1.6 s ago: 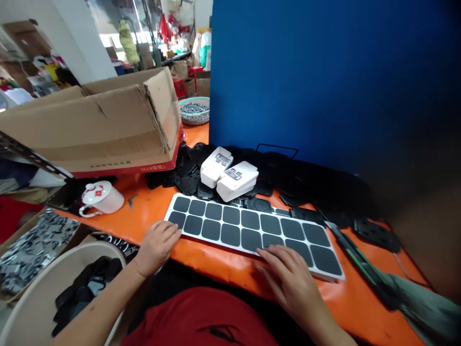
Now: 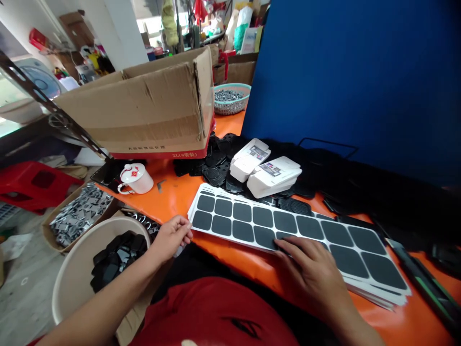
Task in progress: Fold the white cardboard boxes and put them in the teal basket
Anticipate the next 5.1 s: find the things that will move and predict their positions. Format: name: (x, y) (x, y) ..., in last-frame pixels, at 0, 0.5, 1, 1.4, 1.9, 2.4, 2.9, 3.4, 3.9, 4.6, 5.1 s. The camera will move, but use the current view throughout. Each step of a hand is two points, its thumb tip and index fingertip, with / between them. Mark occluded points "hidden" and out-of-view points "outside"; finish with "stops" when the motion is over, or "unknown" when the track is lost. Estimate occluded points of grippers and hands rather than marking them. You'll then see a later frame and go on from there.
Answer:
white sheet of black adhesive pads: (274, 230) (274, 228) (276, 229) (288, 231) (304, 238) (304, 238) (299, 237) (300, 237) (301, 236) (278, 226) (293, 227)
black square adhesive pad: (202, 220) (204, 213) (216, 213) (211, 214) (242, 243) (235, 240) (225, 243) (228, 242) (236, 240) (286, 255) (281, 265)
left hand: (194, 223)/(190, 229) (194, 212)/(192, 220) (214, 218)/(215, 224) (207, 216)/(207, 219) (239, 245)/(235, 251) (239, 250)/(232, 250) (226, 255)/(221, 254) (225, 252)/(224, 256) (228, 252)/(231, 257) (206, 233)/(202, 233) (273, 253)/(261, 240)
right hand: (280, 252)/(275, 241) (282, 252)/(276, 241) (257, 252)/(257, 236) (271, 225)/(267, 230) (253, 275)/(242, 268) (236, 255)/(235, 246) (225, 256)/(223, 245) (223, 257)/(223, 244) (233, 252)/(231, 253) (276, 266)/(266, 259) (297, 287)/(291, 268)

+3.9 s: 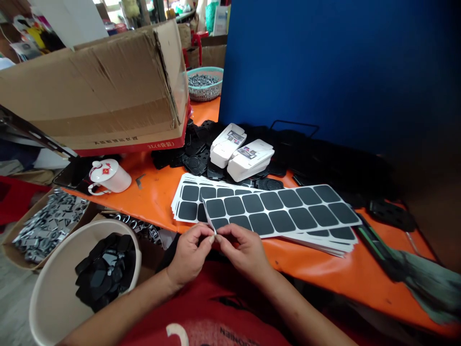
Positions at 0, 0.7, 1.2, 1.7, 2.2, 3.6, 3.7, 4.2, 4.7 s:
white sheet of black adhesive pads: (275, 210) (256, 205) (267, 204) (258, 202) (258, 205) (253, 206) stops
black square adhesive pad: (219, 224) (261, 230) (253, 239) (350, 200) (440, 163) (322, 200) (339, 196) (301, 202) (317, 203)
black folding phone stand: (391, 214) (391, 214) (391, 214) (388, 207) (382, 198) (275, 245) (267, 238) (268, 252) (274, 260)
left hand: (213, 236)/(215, 241) (190, 223)/(186, 223) (251, 230)/(241, 220) (263, 232)/(264, 213) (258, 232)/(267, 214) (275, 246)/(285, 231) (278, 238)/(280, 232) (279, 250)/(274, 246) (288, 261)/(296, 258)
right hand: (217, 236)/(215, 238) (255, 242)/(246, 237) (273, 256)/(267, 241) (382, 211)/(397, 189) (385, 207)/(435, 170) (292, 257)/(324, 214) (300, 254)/(324, 212) (285, 280)/(298, 216) (297, 268)/(309, 220)

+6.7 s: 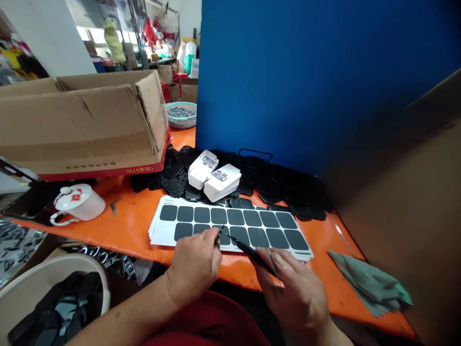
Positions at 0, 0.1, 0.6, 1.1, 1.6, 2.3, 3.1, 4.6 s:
black square adhesive pad: (272, 263) (269, 262) (227, 221) (220, 207) (258, 199) (267, 216) (260, 214) (237, 262)
black folding phone stand: (219, 235) (219, 236) (209, 238) (215, 245) (221, 252) (222, 251) (225, 252) (220, 268)
green and black utility knife: (254, 255) (252, 253) (254, 239) (256, 229) (257, 222) (253, 238) (281, 232) (281, 232)
left hand: (213, 242)/(220, 233) (212, 243)/(219, 233) (207, 241)/(208, 239) (206, 250)/(210, 240) (216, 258)/(224, 246) (229, 246)/(228, 250) (225, 237)/(218, 230) (217, 245)/(226, 257)
right hand: (262, 260)/(265, 255) (261, 258)/(267, 255) (246, 252)/(235, 231) (240, 246)/(231, 219) (269, 232)/(264, 208) (257, 242)/(271, 219) (249, 257)/(262, 223) (246, 262)/(248, 268)

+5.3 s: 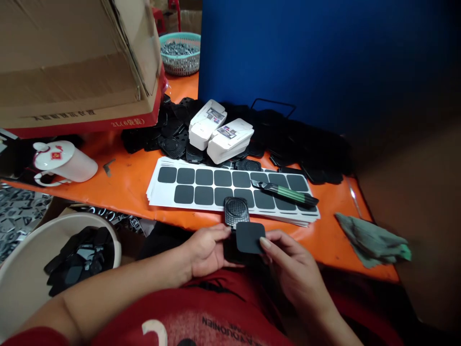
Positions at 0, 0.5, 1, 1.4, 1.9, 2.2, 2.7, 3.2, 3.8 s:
black square adhesive pad: (250, 237) (250, 251) (249, 251) (251, 254) (253, 252) (252, 251) (251, 250) (250, 249) (249, 244)
black folding phone stand: (236, 226) (244, 231) (244, 232) (245, 233) (247, 232) (248, 232) (249, 231) (248, 232) (250, 227)
left hand: (232, 226)/(242, 230) (230, 217)/(253, 231) (230, 216)/(253, 231) (235, 222)/(253, 233) (233, 223)/(252, 235) (235, 221)/(255, 236) (234, 219)/(257, 236) (233, 218)/(256, 236) (252, 244)/(258, 242)
right hand: (261, 239)/(261, 242) (260, 254)/(261, 259) (258, 254)/(259, 259) (260, 254)/(262, 259) (261, 255)/(263, 259) (261, 255)/(263, 258) (260, 254)/(262, 258) (258, 252)/(259, 259) (260, 252)/(257, 258)

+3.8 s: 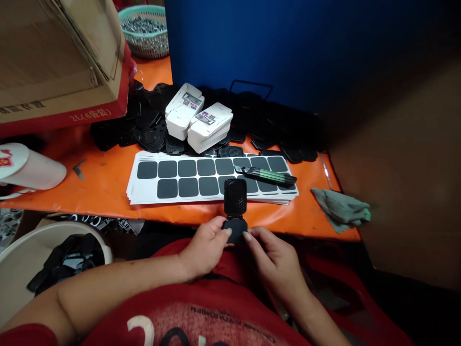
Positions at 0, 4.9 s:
left hand: (237, 229)/(243, 227) outside

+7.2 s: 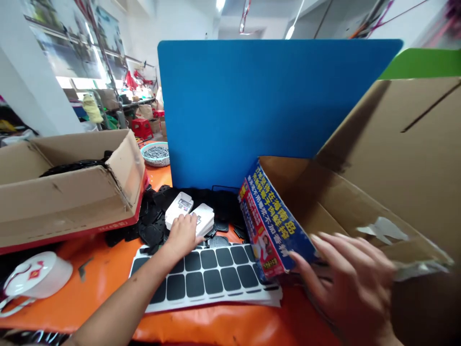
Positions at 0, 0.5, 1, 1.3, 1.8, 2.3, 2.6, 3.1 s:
stack of flat white boxes: (202, 220) (199, 227) (202, 236) (195, 245) (185, 222) (187, 219) (187, 221) (186, 233)
left hand: (203, 234)/(197, 217) (198, 250)/(196, 229) (199, 243)/(191, 215) (200, 246)/(197, 227) (193, 225)/(178, 222) (195, 233)/(176, 225) (197, 237)/(175, 227) (194, 243)/(174, 225)
right hand: (293, 256)/(306, 254) (206, 212)/(209, 210) (206, 228)/(213, 216) (203, 233)/(205, 220) (201, 241)/(198, 231) (204, 236)/(204, 236) (198, 240)/(199, 241) (212, 249)/(207, 251)

